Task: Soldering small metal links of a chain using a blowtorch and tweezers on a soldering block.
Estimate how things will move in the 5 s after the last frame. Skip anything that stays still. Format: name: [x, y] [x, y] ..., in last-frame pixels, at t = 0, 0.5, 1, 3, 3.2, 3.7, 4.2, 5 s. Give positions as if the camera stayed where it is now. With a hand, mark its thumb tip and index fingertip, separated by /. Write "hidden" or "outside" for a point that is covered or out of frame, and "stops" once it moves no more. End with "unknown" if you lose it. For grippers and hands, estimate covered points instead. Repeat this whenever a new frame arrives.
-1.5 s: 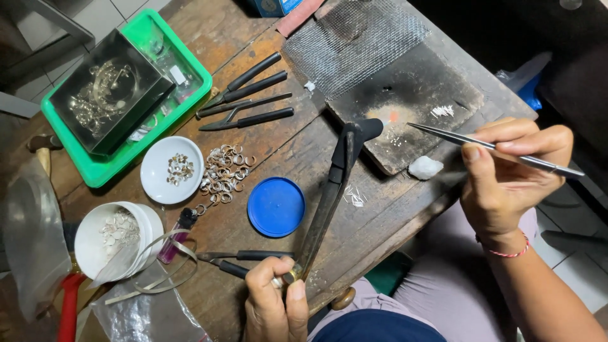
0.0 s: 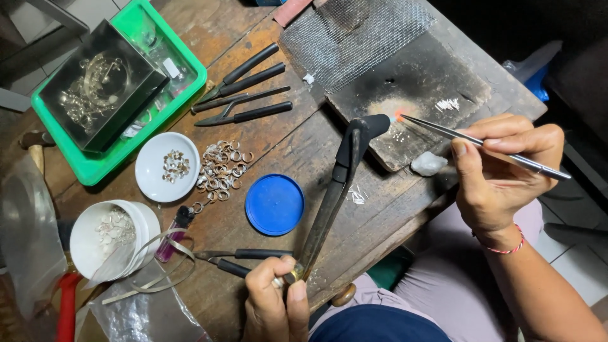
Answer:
black blowtorch: [333, 194] [330, 194] [333, 193] [297, 184] [307, 186] [324, 190] stops
steel tweezers: [485, 145] [486, 146] [486, 145] [511, 268] [548, 261] [452, 223] [428, 216] [478, 140]
left hand: [294, 285]/[289, 266] [295, 288]/[286, 267] [296, 284]/[288, 265] [278, 275]/[264, 262] [281, 281]/[272, 263] [281, 290]/[275, 260] [284, 287]/[279, 260] [286, 286]/[276, 259]
right hand: [463, 133]/[500, 147] [462, 134]/[498, 147] [463, 132]/[499, 146] [523, 303]/[515, 337] [537, 251]/[536, 253] [417, 216]/[457, 206] [397, 213]/[426, 202] [457, 129]/[495, 141]

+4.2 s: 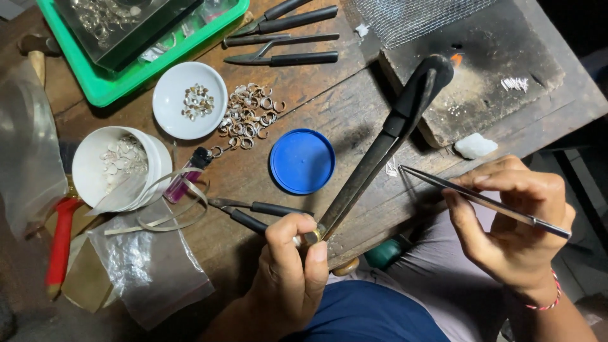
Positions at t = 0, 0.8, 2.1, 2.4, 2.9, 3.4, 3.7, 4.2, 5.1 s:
black blowtorch: [376, 155] [368, 159] [354, 154] [366, 153] [362, 154] [367, 161] [364, 159] [366, 163] [337, 156]
steel tweezers: [485, 201] [561, 127] [567, 88] [542, 116] [533, 151] [548, 155] [542, 146] [565, 145] [578, 164]
left hand: [317, 251]/[313, 222] [316, 250]/[306, 221] [310, 247]/[301, 223] [315, 249]/[305, 220] [308, 249]/[302, 225] [311, 254]/[304, 226] [310, 257]/[302, 228] [313, 252]/[305, 228] [303, 251]/[290, 232]
right hand: [447, 193]/[489, 185] [538, 112]/[582, 131] [531, 95]/[563, 93] [532, 117]/[560, 124] [514, 133]/[540, 157] [529, 138]/[561, 159] [522, 133]/[556, 153] [544, 134]/[592, 148] [550, 158]/[593, 167]

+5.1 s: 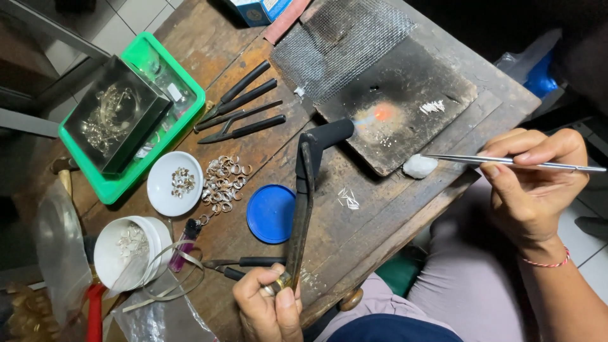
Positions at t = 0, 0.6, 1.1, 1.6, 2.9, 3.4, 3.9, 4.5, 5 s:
black blowtorch: [303, 199] [304, 206] [307, 204] [317, 209] [304, 201] [319, 203] [320, 204] [319, 203] [310, 196]
steel tweezers: [513, 161] [477, 151] [454, 159] [470, 156] [460, 150] [460, 151] [461, 151] [465, 149] [518, 88]
left hand: [285, 292]/[275, 276] [274, 300]/[269, 278] [278, 296]/[273, 277] [283, 296]/[277, 278] [280, 295]/[273, 278] [286, 293]/[280, 276] [287, 292]/[279, 276] [287, 292]/[277, 275] [281, 295]/[276, 273]
right hand: [488, 160]/[527, 161] [455, 141]/[497, 150] [432, 149]/[469, 161] [446, 146]/[484, 156] [439, 143]/[475, 154] [439, 143]/[475, 153] [440, 142]/[475, 153] [442, 140]/[480, 149] [510, 87]/[517, 84]

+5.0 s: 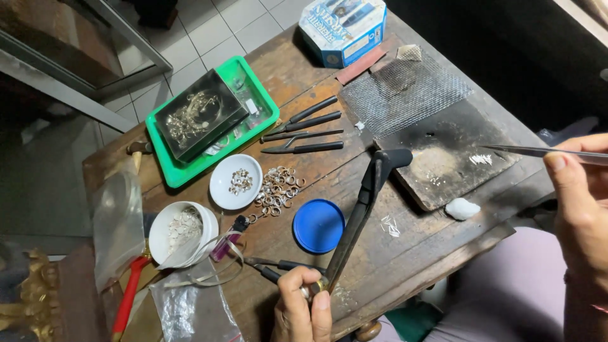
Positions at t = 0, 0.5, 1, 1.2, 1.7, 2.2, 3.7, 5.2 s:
black blowtorch: [360, 214] [357, 215] [354, 214] [354, 215] [355, 214] [358, 214] [371, 219] [376, 215]
steel tweezers: [562, 155] [595, 149] [580, 144] [583, 146] [583, 223] [526, 255] [496, 252] [483, 247]
right hand: [555, 153]/[562, 152] [579, 143]/outside [537, 145]/[593, 130] [542, 145]/[600, 132] [540, 204]/[558, 206] [498, 243]/[505, 239] [470, 245]/[496, 250] [467, 246]/[477, 250]

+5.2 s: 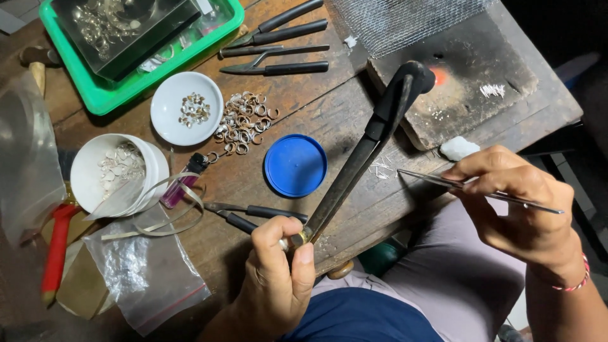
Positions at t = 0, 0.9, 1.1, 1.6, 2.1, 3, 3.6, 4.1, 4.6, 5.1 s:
black blowtorch: [364, 154] [361, 154] [360, 153] [359, 156] [361, 156] [351, 158] [359, 162] [366, 163] [364, 162] [342, 165]
steel tweezers: [481, 191] [502, 201] [493, 198] [498, 192] [488, 193] [572, 143] [527, 140] [532, 135] [530, 135] [560, 160]
right hand: [461, 190]/[474, 195] [485, 193]/[516, 203] [477, 190]/[506, 201] [475, 184]/[509, 193] [461, 185]/[492, 191] [542, 132]/[579, 145] [511, 133]/[536, 144] [517, 126]/[542, 139] [513, 128]/[538, 139] [546, 155]/[571, 163]

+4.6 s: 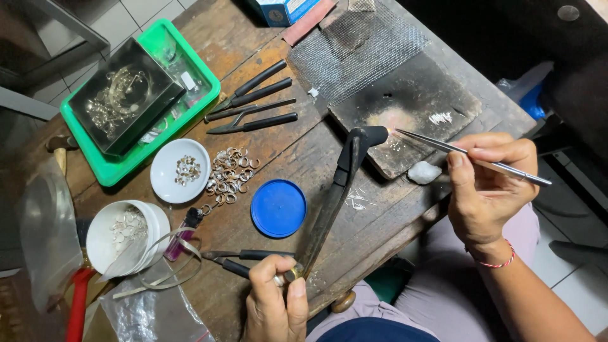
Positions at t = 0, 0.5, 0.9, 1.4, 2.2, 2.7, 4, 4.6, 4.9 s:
black blowtorch: [335, 198] [318, 202] [321, 201] [313, 200] [327, 205] [335, 205] [302, 197] [311, 201] [315, 199]
steel tweezers: [473, 156] [511, 173] [507, 174] [487, 153] [469, 158] [470, 158] [497, 151] [523, 129] [521, 145]
left hand: [296, 282]/[290, 264] [287, 285]/[277, 269] [289, 286]/[278, 269] [278, 293]/[267, 274] [287, 287]/[282, 271] [290, 287]/[286, 272] [278, 290]/[264, 273] [281, 289]/[268, 271] [281, 290]/[271, 269]
right hand: [458, 151]/[480, 159] [498, 169]/[522, 174] [492, 169]/[516, 175] [468, 148]/[497, 154] [452, 151]/[477, 159] [452, 151]/[476, 159] [482, 142]/[510, 149] [506, 123]/[545, 127] [506, 137]/[532, 157]

